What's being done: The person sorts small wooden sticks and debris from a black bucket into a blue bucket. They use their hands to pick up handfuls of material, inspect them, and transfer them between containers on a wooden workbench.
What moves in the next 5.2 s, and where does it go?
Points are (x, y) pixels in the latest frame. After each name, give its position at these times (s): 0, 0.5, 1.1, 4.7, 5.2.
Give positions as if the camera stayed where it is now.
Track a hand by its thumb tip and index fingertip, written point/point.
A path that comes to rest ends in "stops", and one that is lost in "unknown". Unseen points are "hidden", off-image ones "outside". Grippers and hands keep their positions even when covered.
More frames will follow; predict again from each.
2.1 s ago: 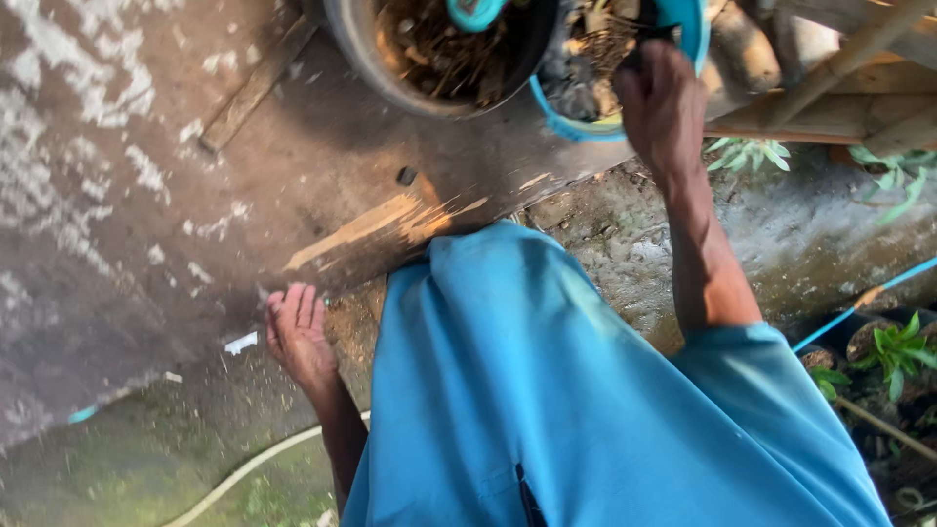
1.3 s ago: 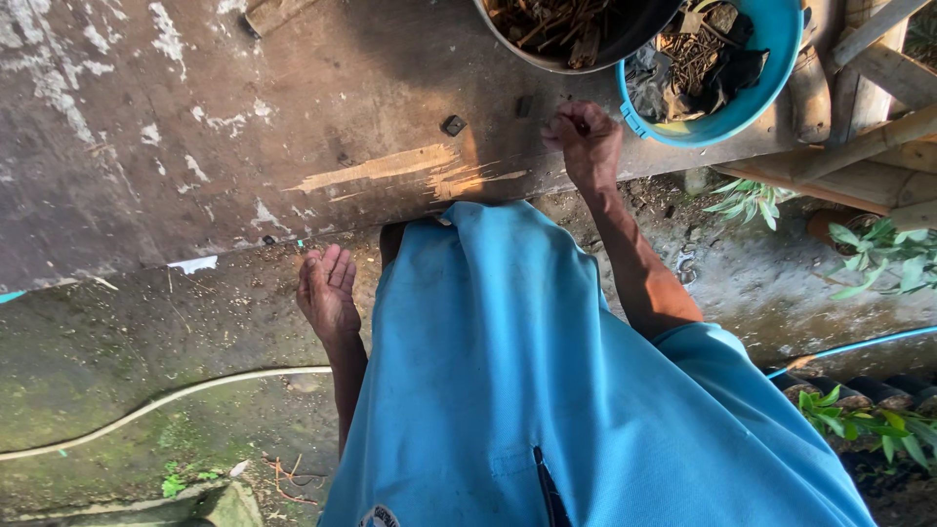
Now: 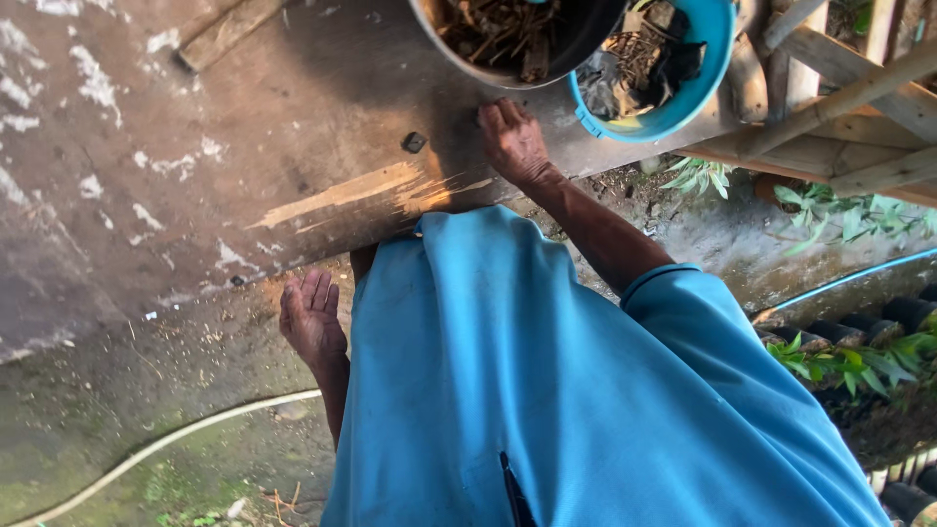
left hand: (285, 286)/(292, 275) (269, 269)/(276, 256) (295, 307)/(288, 292) (287, 309)/(294, 303) (291, 306)/(295, 301)
right hand: (488, 124)/(481, 104) (470, 119)/(468, 104) (539, 166)/(536, 158) unknown

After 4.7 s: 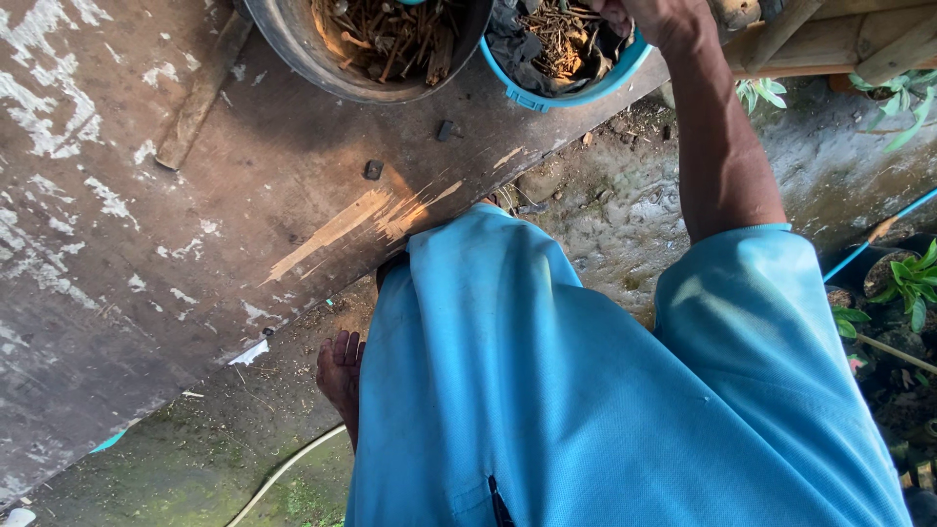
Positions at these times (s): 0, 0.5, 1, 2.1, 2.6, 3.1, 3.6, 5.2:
left hand: (320, 341)/(329, 333) (322, 338)/(329, 330) (326, 348)/(335, 341) (328, 344)/(338, 336) (330, 345)/(339, 339) (332, 347)/(344, 339) (333, 345)/(339, 339) (375, 326)/(364, 317)

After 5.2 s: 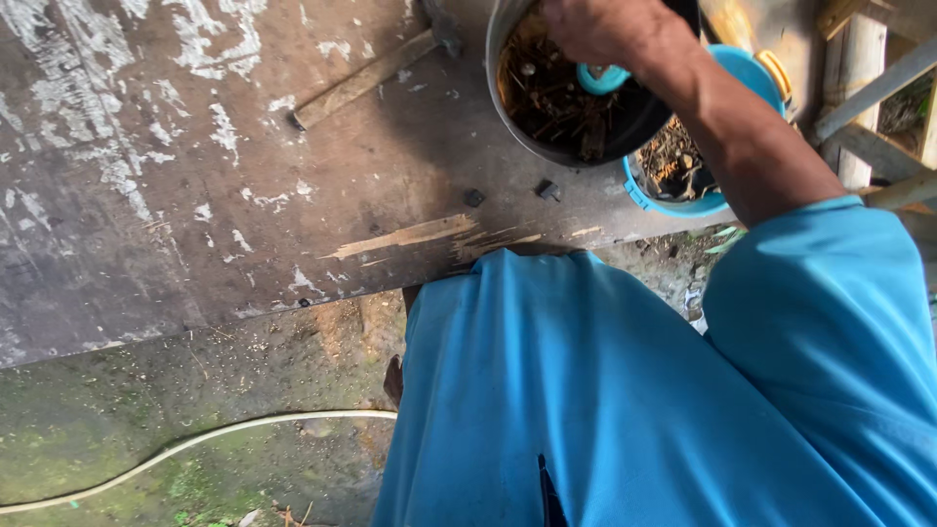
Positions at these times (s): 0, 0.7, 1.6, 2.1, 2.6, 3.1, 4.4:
left hand: (400, 342)/(389, 330) (409, 347)/(417, 347) (401, 356)/(409, 347) (399, 353)/(408, 344) (393, 356)/(401, 347) (381, 359)/(392, 365) (360, 369)/(363, 360)
right hand: (563, 5)/(576, 10) outside outside outside outside (545, 31)/(547, 38) (563, 220)/(560, 222)

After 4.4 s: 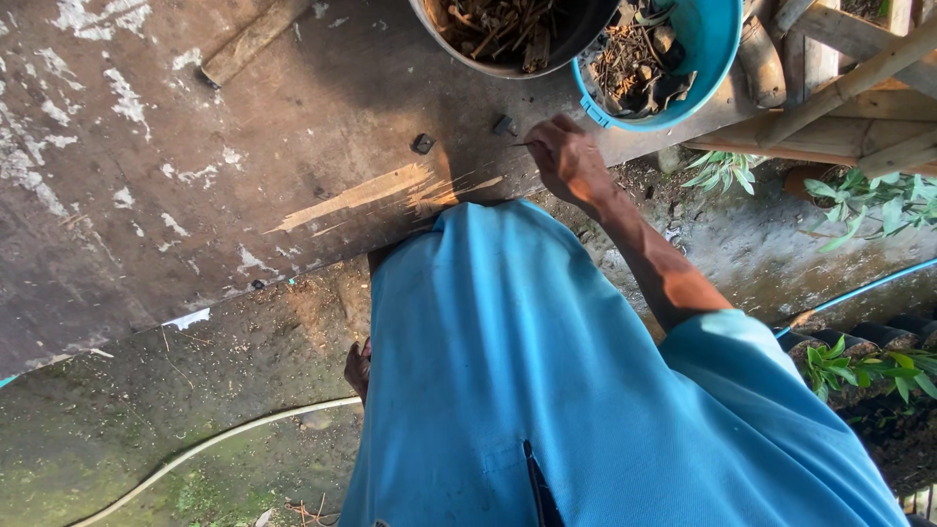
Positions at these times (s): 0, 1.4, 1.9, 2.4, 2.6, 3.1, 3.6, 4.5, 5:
small dark square block: (422, 143) (422, 143) (422, 143) (422, 143) (422, 143) (422, 143) (422, 143) (370, 110) (378, 111)
rusty nail: (520, 143) hidden hidden hidden hidden hidden hidden (397, 106) hidden
left hand: (351, 332)/(352, 325) (299, 232)/(302, 221) (318, 216)/(322, 205) (325, 207)/(331, 197) (316, 210)/(321, 199) (310, 244)/(316, 233) (250, 277)/(257, 263) (220, 282)/(227, 268) (223, 281)/(230, 267)
right hand: (532, 143)/(529, 145) (606, 73)/(611, 81) (600, 32)/(613, 35) (615, 19)/(629, 31) (601, 10)/(618, 16) (588, 108)/(604, 107) (336, 127)/(350, 116) (400, 104)/(409, 98) (409, 103)/(412, 103)

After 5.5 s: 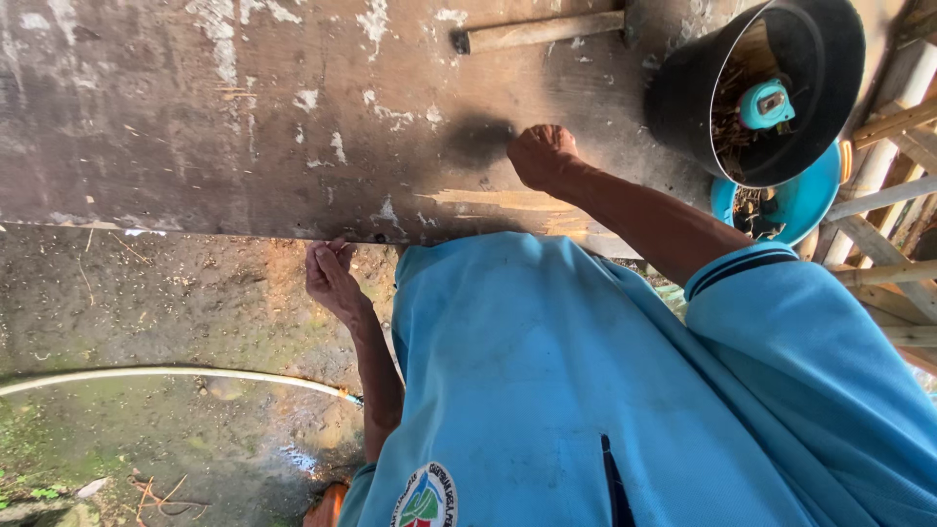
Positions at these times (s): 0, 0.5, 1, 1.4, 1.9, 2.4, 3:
small dark square block: (532, 151) (542, 151) (555, 151) (474, 206) (498, 208) (472, 211) (441, 215)
small dark square block: (641, 213) (641, 213) (641, 213) (641, 213) (571, 198) (534, 211) (457, 213)
rusty nail: hidden hidden (561, 155) (475, 211) hidden hidden (443, 215)
left hand: (314, 243)/(324, 232) (321, 211)/(326, 199) (466, 138)/(480, 114) (462, 169)/(468, 161) (476, 155)/(494, 162) (487, 152)/(510, 165) (427, 166)/(441, 172)
right hand: (530, 161)/(531, 163) (523, 158)/(521, 157) (561, 164)/(559, 159) (560, 215)/(561, 202) (576, 211)/(580, 197) (525, 214)/(527, 193) (724, 248)/(704, 241)

